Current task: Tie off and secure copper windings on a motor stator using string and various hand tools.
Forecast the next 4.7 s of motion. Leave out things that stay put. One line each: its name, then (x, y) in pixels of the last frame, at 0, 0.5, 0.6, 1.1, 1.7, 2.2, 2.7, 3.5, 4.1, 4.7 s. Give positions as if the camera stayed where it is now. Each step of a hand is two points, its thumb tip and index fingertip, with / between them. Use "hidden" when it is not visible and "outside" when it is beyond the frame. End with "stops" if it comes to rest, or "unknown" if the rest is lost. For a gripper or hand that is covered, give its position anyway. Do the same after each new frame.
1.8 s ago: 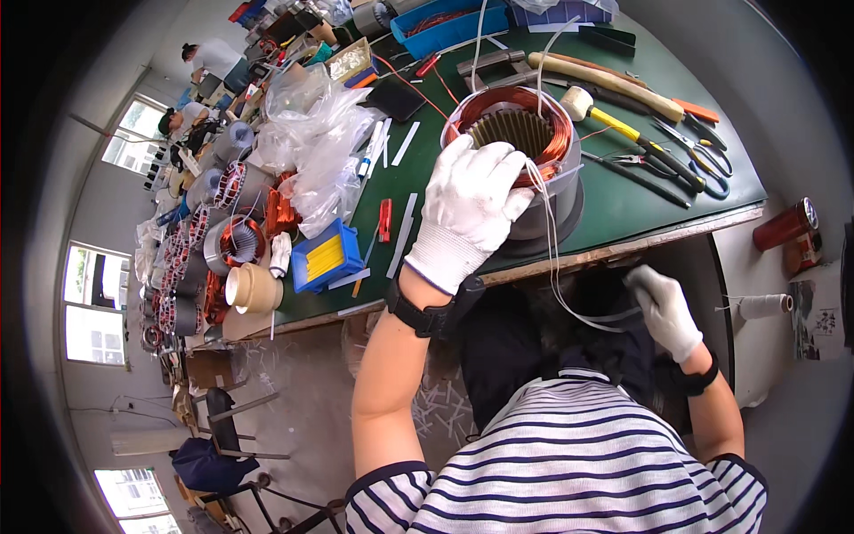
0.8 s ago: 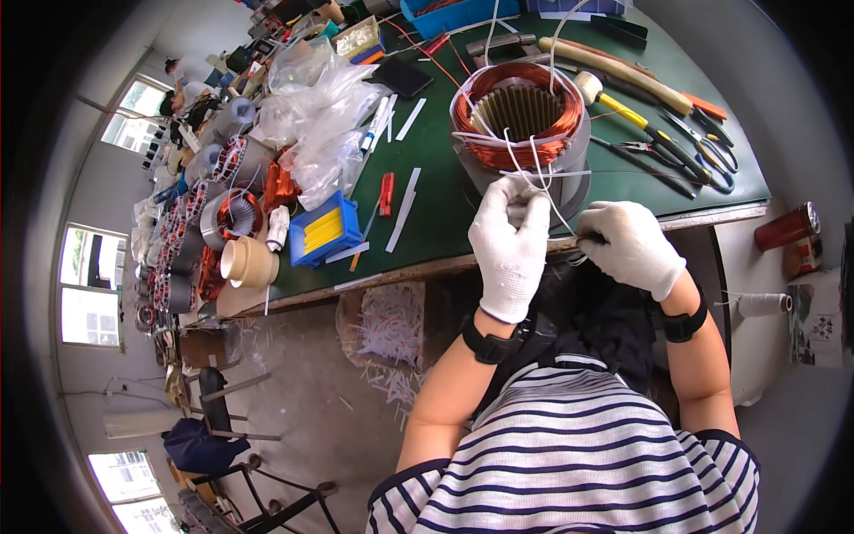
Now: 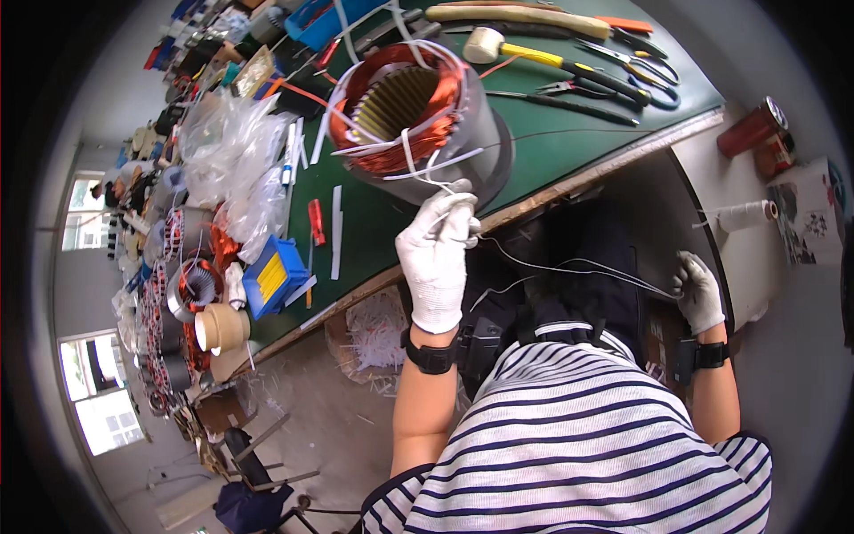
white lacing string: (496, 246) (498, 228) (500, 229) (453, 181) (515, 182) (490, 203) (471, 198) (457, 178) (464, 179) (453, 171)
left hand: (465, 207)/(472, 194) (488, 190)/(491, 177) (484, 198)/(486, 186) (409, 246)/(424, 229) (381, 254)/(382, 241) (433, 240)/(430, 235) (485, 182)/(485, 172) (442, 199)/(466, 207) (464, 213)/(458, 197) (446, 212)/(436, 198)
right hand: (689, 260)/(680, 257) (747, 383)/(745, 380) (750, 366)/(747, 363) (503, 209)/(486, 219) (562, 242)/(562, 242) (558, 239)/(554, 233) (500, 248)/(487, 238) (480, 234)/(465, 223) (491, 190)/(486, 182) (468, 195)/(465, 201)

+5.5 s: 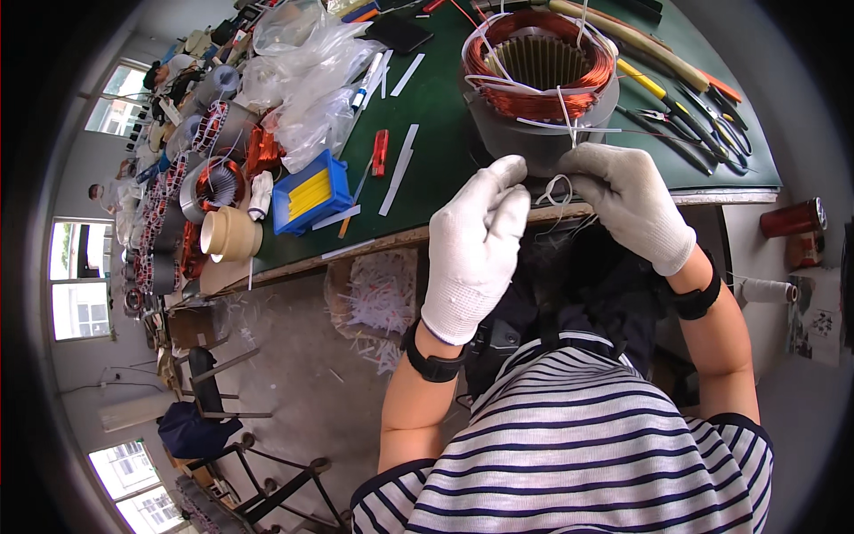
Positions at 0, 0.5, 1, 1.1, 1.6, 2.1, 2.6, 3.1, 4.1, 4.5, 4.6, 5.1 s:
white lacing string: (562, 184) (573, 168) (579, 167) (577, 172) (574, 170) (568, 169) (570, 159) (573, 170) (592, 186) (589, 165) (579, 166) (558, 156)
left hand: (529, 195)/(521, 163) (513, 210)/(548, 215) (526, 208)/(546, 205) (530, 214)/(539, 198) (542, 222)/(547, 206) (550, 220)/(555, 210) (572, 224)/(563, 180) (548, 225)/(541, 223) (549, 257)/(550, 252) (528, 187)/(527, 167) (562, 179)/(556, 160) (556, 190)/(556, 185)
right hand: (571, 179)/(561, 168) (591, 165)/(584, 159) (576, 219)/(565, 208) (578, 215)/(570, 208) (575, 216)/(571, 213) (574, 207)/(571, 226) (573, 201)/(572, 215) (573, 212)/(577, 217) (603, 225)/(603, 225) (604, 209)/(599, 211) (596, 219)/(588, 221) (590, 172)/(581, 170)

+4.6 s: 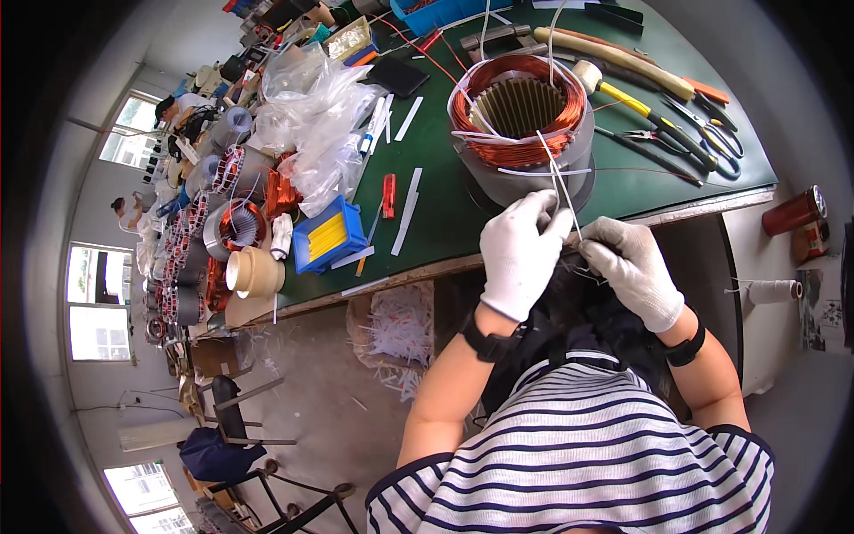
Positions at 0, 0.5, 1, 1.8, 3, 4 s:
white lacing string: (567, 198) (545, 191) (530, 175) (520, 174) (556, 175) (563, 238)
left hand: (553, 211)/(546, 193) (545, 223)/(545, 219) (532, 215)/(532, 212) (530, 213)/(536, 199) (529, 218)/(531, 212) (541, 147)/(537, 121)
right hand: (584, 246)/(578, 248) (574, 203)/(568, 202) (546, 211)/(537, 191) (557, 202)/(554, 195) (557, 216)/(552, 209) (646, 323)/(642, 309)

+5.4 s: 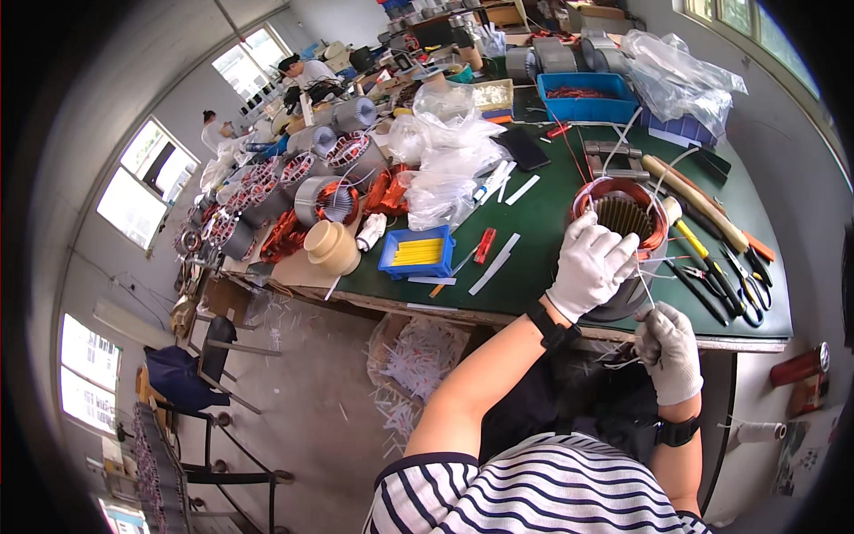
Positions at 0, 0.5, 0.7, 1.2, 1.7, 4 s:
white lacing string: (647, 291) (638, 287) (652, 288) (653, 329) (633, 331) (650, 287)
left hand: (632, 260)/(635, 238) (640, 265)/(644, 245) (637, 265)/(641, 244) (619, 262)/(632, 241) (634, 276)/(645, 250) (649, 247)/(632, 249)
right hand: (652, 310)/(636, 313) (668, 256)/(658, 280) (668, 293)/(661, 318) (649, 272)/(641, 283) (649, 278)/(642, 289) (645, 289)/(637, 306)

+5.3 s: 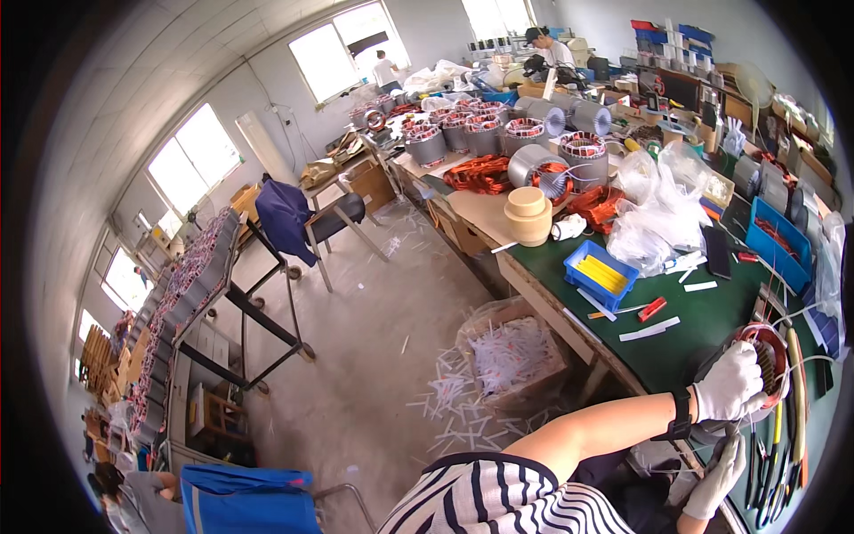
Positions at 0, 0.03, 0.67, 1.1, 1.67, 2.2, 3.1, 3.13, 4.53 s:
white lacing string: (737, 429) (738, 429) (737, 427) (737, 425) (733, 428) (700, 435) (715, 421) stops
left hand: (757, 401)/(747, 393) (757, 402)/(747, 394) (758, 402)/(748, 394) (757, 401)/(748, 394) (756, 401)/(745, 394) (752, 397)/(743, 390) (715, 402)/(731, 378) (713, 404)/(729, 378) (733, 408)/(733, 391)
right hand: (739, 434)/(727, 428) (739, 435)/(726, 430) (739, 437)/(730, 428) (739, 441)/(731, 432) (736, 448)/(728, 435) outside (746, 421)/(745, 416) (745, 421)/(744, 415) (760, 419)/(748, 418)

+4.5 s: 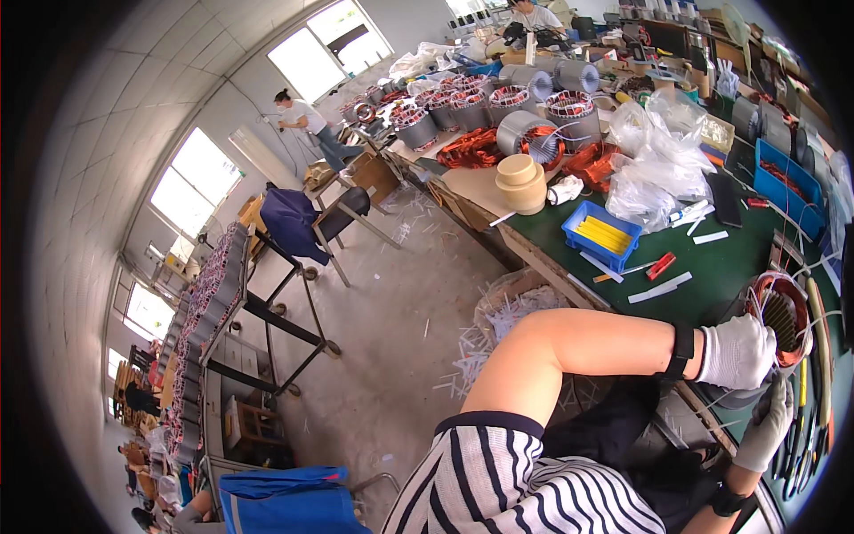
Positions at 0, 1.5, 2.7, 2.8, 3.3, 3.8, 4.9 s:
white lacing string: (731, 386) (731, 386) (731, 386) (731, 386) (731, 386) (731, 386) (760, 388)
left hand: (754, 368)/(753, 349) (765, 371)/(785, 340) (737, 356)/(745, 348) (738, 358)/(745, 349) (750, 357)/(755, 350) (763, 345)/(777, 322) (764, 359)/(791, 307)
right hand: (783, 379)/(772, 378) (821, 350)/(817, 334) (754, 390)/(766, 372) (756, 387)/(767, 370) (763, 394)/(770, 376) (760, 368)/(772, 359) (773, 397)/(770, 376)

